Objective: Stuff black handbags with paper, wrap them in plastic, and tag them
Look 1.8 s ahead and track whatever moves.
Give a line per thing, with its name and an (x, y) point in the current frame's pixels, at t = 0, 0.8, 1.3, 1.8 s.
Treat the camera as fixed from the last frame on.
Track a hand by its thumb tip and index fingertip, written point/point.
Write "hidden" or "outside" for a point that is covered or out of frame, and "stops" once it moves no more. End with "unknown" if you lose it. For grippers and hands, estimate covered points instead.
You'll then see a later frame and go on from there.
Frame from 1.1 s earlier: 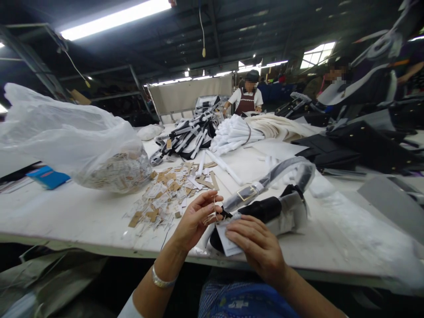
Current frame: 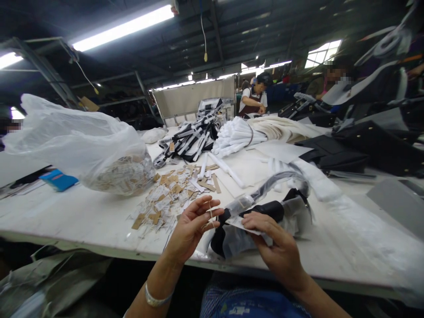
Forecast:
white hang tag with string: (242, 226) (228, 217) (207, 228) hidden
left hand: (212, 214)/(210, 198) (224, 223)/(229, 193) (215, 227)/(209, 212) unknown
right hand: (252, 230)/(245, 228) (229, 217)/(225, 181) (230, 219)/(226, 201) (229, 218)/(213, 213)

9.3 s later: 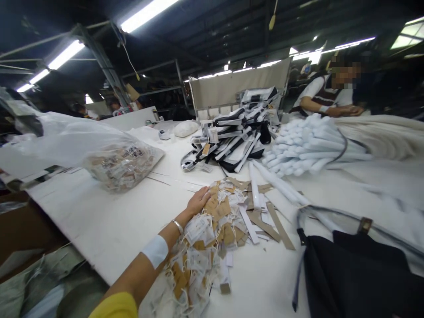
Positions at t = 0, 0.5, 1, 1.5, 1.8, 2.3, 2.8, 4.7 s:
black handbag with gold clasp: (361, 283) (403, 317) outside hidden hidden outside outside hidden
pile of brown and white tags: (211, 234) (210, 231) (223, 222) (235, 245) stops
left hand: (212, 196)/(212, 189) (171, 230)/(168, 219) (206, 236)/(195, 228) outside/(273, 277) unknown

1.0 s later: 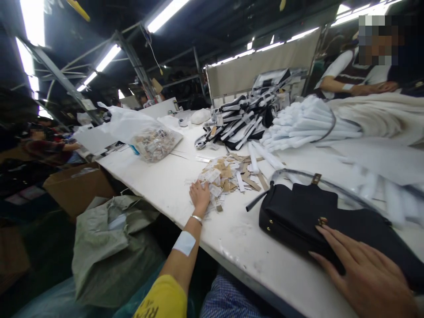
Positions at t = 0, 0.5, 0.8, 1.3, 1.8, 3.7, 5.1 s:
black handbag with gold clasp: (318, 225) (345, 257) (323, 277) (314, 259) (313, 258) hidden (309, 252)
thin white wrapping sheet: hidden hidden hidden hidden hidden (323, 174) (302, 252)
left hand: (207, 185)/(201, 181) (236, 205)/(234, 189) (297, 315)/(315, 275) (274, 258)/(307, 272) (281, 288)/(316, 288) unknown
right hand: (322, 253)/(324, 226) (358, 287)/(333, 271) outside/(350, 294) (355, 312)/(313, 274) (334, 306)/(315, 271) (367, 200)/(340, 185) (322, 299)/(304, 265)

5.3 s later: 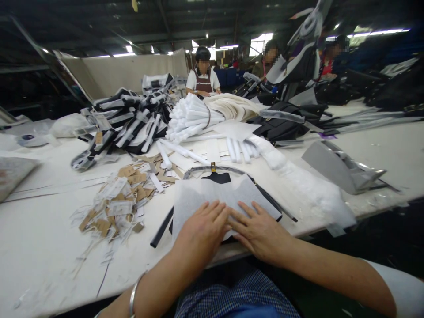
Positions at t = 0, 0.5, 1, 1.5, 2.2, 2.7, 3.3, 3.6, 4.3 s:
left hand: (225, 231)/(229, 217) (219, 227)/(220, 210) (220, 229)/(219, 212) (220, 229)/(219, 215) (222, 234)/(223, 211) (223, 235)/(223, 209) (222, 233)/(223, 207) (220, 235)/(227, 214) (216, 239)/(223, 212)
right hand: (235, 235)/(221, 219) (235, 217)/(223, 207) (239, 216)/(225, 212) (241, 216)/(225, 215) (246, 222)/(227, 214) (245, 220)/(225, 212) (247, 221)/(226, 208) (243, 222)/(226, 210) (245, 226)/(233, 204)

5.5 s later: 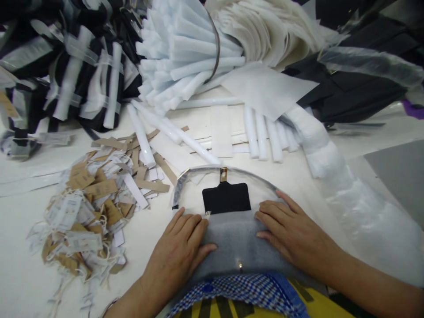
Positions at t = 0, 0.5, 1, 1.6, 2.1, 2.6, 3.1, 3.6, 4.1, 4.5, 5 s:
black handbag with gold clasp: (235, 243) (235, 244) (235, 245) (234, 244) (235, 244) (234, 244) (235, 246) (239, 253) (241, 262) (232, 270) (236, 277)
thin white wrapping sheet: (236, 246) (236, 248) (236, 247) (236, 246) (236, 246) (235, 245) (236, 248) (241, 259) (246, 267) (236, 275) (239, 280)
left hand: (215, 246)/(209, 225) (213, 228)/(208, 219) (211, 226)/(213, 217) (214, 228)/(217, 221) (214, 229)/(206, 218) (213, 226)/(208, 215) (225, 258)/(225, 229) (234, 282)/(236, 239) (237, 288)/(236, 244) (236, 292)/(231, 252) (238, 297)/(236, 254)
right hand: (260, 230)/(255, 220) (254, 215)/(250, 210) (252, 214)/(252, 215) (252, 215)/(252, 216) (253, 216)/(253, 218) (253, 215)/(250, 216) (252, 214)/(249, 213) (251, 213)/(250, 210) (227, 193)/(222, 191) (247, 275)/(230, 270) (246, 274)/(229, 271)

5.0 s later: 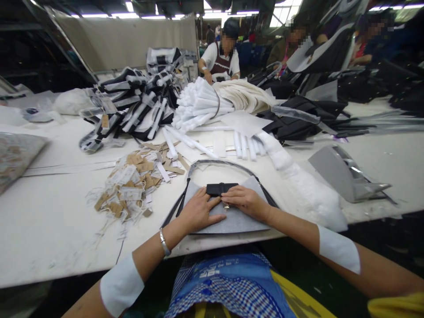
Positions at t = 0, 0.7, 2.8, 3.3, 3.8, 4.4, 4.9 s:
white rectangular foam pad: (220, 144) (220, 144) hidden (222, 207) (225, 213) stops
left hand: (225, 218)/(225, 199) (223, 216)/(220, 201) (223, 230)/(230, 224) (219, 232)/(228, 223) (216, 239)/(229, 230) (219, 227)/(236, 211) (222, 223)/(233, 211)
right hand: (229, 203)/(220, 201) (234, 208)/(225, 209) unknown

